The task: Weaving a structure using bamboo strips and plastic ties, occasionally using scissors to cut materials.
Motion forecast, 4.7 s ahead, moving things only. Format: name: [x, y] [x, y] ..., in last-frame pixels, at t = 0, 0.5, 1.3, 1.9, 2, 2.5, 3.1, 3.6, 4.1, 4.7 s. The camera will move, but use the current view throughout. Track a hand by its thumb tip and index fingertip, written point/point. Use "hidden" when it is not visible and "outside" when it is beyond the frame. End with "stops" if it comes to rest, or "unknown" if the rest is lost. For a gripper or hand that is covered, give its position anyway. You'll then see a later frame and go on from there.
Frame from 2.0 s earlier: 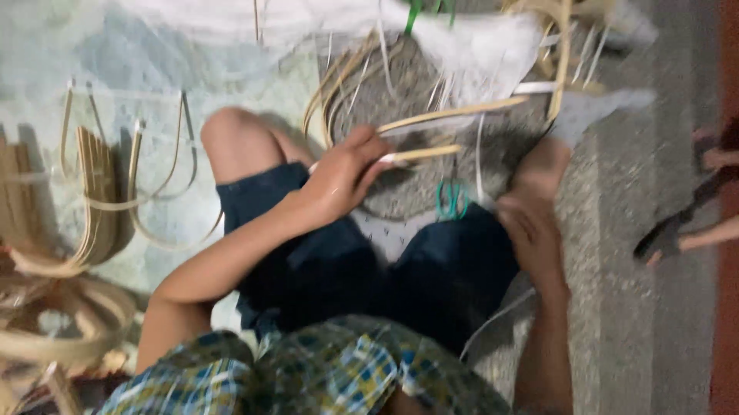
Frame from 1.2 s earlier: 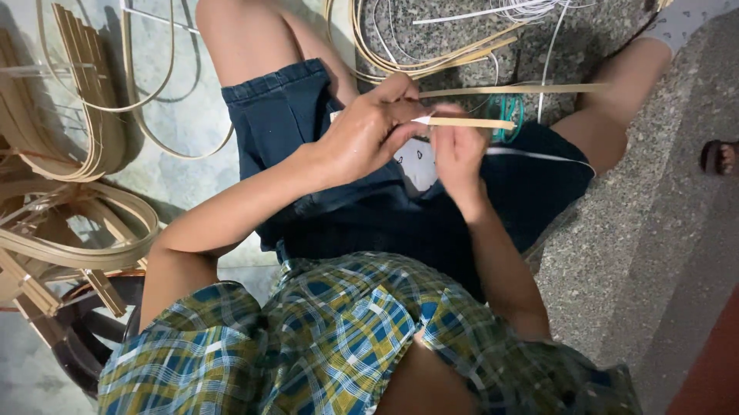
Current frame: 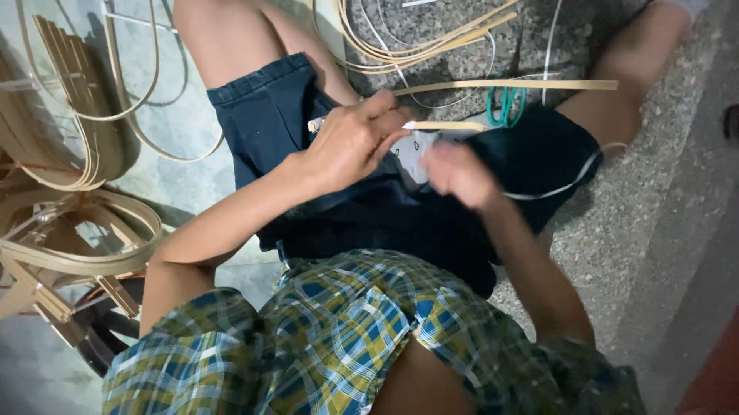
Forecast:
curved bamboo frame with crossbar: [416, 89] [409, 94] [394, 86] [386, 72] [385, 77] [396, 90] [409, 110] [397, 89] [387, 72] [384, 69]
white plastic binding strip: [525, 196] [526, 199] [445, 91] [428, 209] [435, 223] [444, 203] [402, 176] [410, 163] [404, 152] [408, 148]
left hand: [404, 137]/[410, 120] [404, 143]/[408, 125] [397, 149]/[407, 129] [397, 130]/[402, 113] [393, 129]/[396, 114] [395, 139]/[394, 125] [385, 140]/[397, 122] [387, 123]/[393, 107] stops
right hand: [434, 162]/[431, 166] [427, 161]/[421, 169] [487, 85]/[469, 106] [407, 148]/[400, 139] [405, 161]/[392, 160] [417, 156]/[410, 168] [411, 191]/[403, 202] [420, 173]/[418, 189] [413, 148]/[401, 146] [423, 152]/[420, 171]

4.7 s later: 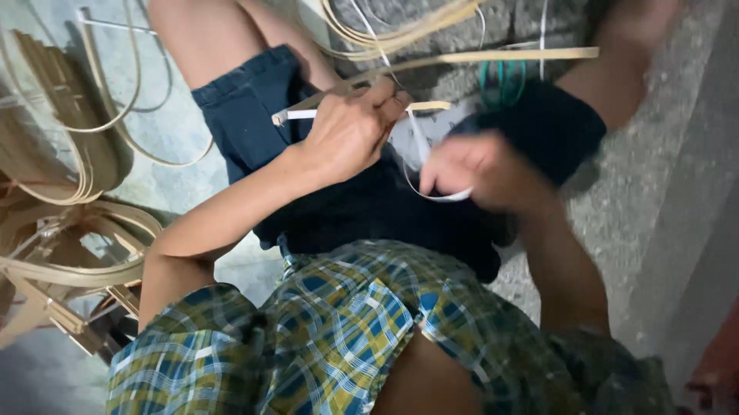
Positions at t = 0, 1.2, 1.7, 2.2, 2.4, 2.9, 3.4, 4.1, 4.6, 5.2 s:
curved bamboo frame with crossbar: [398, 67] [292, 49] [312, 29] [309, 32] [301, 28] [282, 26] [272, 29] [288, 30] [311, 22] [171, 71]
white plastic binding strip: [421, 150] [489, 147] [528, 125] [531, 122] [416, 147] [415, 143] [417, 153] [417, 119] [434, 154] [430, 139]
left hand: [396, 125]/[406, 104] [390, 100]/[394, 85] [396, 121]/[398, 102] [400, 121]/[400, 105] [387, 116]/[402, 90] [382, 115]/[397, 91] [381, 119]/[394, 93] [393, 106]/[405, 78] [411, 116]/[414, 99] [304, 45]/[317, 43]
right hand: [437, 155]/[433, 174] [412, 124]/[407, 105] [421, 100]/[414, 114] [431, 92]/[423, 96] [429, 163]/[421, 178] [429, 146]/[419, 165] [425, 150]/[416, 170] [418, 132]/[407, 115] [438, 116]/[438, 136] [542, 216]/[548, 221]

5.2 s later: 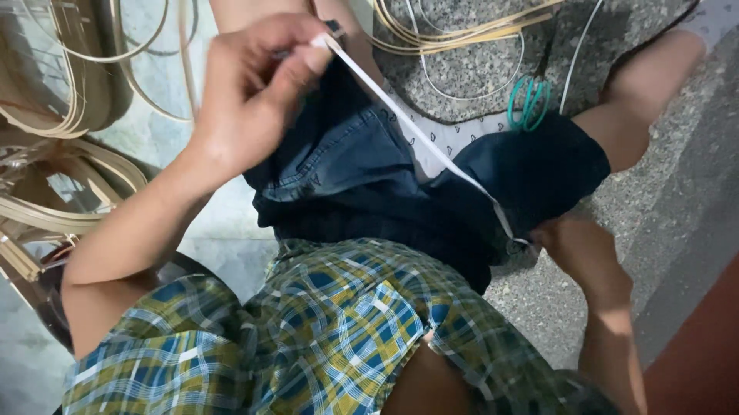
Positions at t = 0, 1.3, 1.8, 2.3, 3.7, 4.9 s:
curved bamboo frame with crossbar: [191, 69] [255, 145] [231, 133] [227, 149] [227, 159] [232, 157]
white plastic binding strip: [433, 150] [447, 147] [468, 170] [477, 161] [436, 161] [498, 125]
right hand: [533, 228]/[538, 233] [449, 75]/[443, 75] [458, 108]/[462, 107] [458, 100]/[459, 107] [448, 97]/[442, 103] [449, 159]/[442, 156]

